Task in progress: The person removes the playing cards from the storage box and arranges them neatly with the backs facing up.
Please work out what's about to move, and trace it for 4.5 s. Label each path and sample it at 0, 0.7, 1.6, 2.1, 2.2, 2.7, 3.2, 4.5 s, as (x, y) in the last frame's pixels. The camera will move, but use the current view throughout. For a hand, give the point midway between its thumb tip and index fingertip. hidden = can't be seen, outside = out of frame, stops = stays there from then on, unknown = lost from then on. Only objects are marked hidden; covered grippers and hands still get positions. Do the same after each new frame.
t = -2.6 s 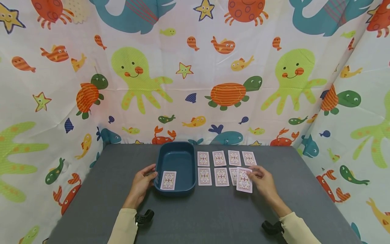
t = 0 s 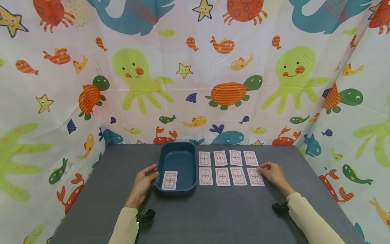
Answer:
right hand: (260, 168) (254, 161) (228, 155) (217, 157) (215, 157) (204, 160) (193, 160) (174, 163)

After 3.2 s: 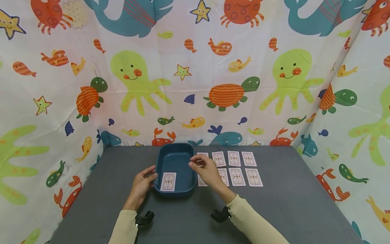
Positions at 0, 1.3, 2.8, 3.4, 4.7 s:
playing card with red patterned back: (168, 182) (168, 182) (168, 182) (168, 181) (168, 172)
right hand: (192, 161) (173, 164) (172, 171) (175, 176) (175, 163)

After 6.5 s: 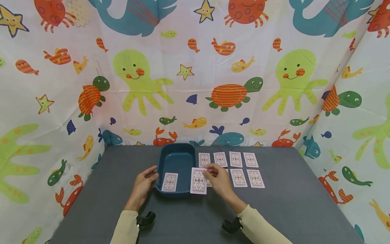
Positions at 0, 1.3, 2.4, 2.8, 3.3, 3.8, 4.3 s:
playing card with red patterned back: (199, 181) (207, 199) stops
right hand: (205, 169) (213, 187) (212, 188) (212, 188) (212, 183) (211, 175) (205, 169)

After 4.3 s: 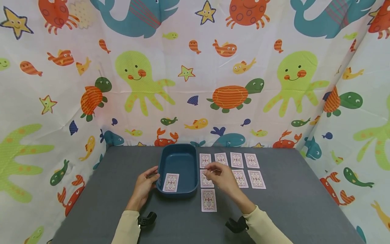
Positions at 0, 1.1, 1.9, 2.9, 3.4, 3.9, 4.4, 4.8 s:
right hand: (206, 170) (186, 168) (175, 168) (174, 174) (176, 177) (176, 180) (176, 177) (174, 172)

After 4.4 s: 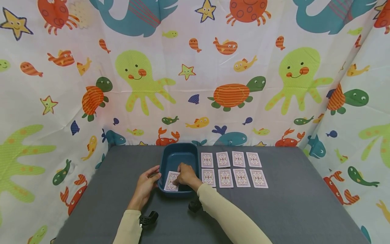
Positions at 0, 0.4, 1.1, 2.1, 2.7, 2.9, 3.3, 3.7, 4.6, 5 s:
playing card with red patterned back: (172, 181) (172, 178) (171, 176) (178, 175) (188, 181) (192, 184) (201, 188) (214, 192) (227, 198) (228, 199)
right hand: (178, 177) (176, 172) (176, 166) (183, 164) (192, 169) (196, 172) (206, 176) (218, 180) (229, 186) (231, 187)

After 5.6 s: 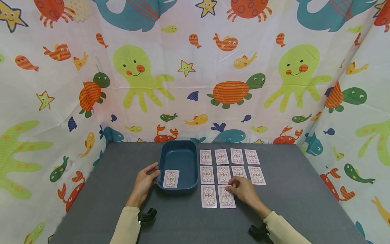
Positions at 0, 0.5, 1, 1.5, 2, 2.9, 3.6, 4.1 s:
right hand: (229, 186) (230, 183) (226, 177) (214, 170) (203, 165) (178, 163) (174, 165) (174, 168)

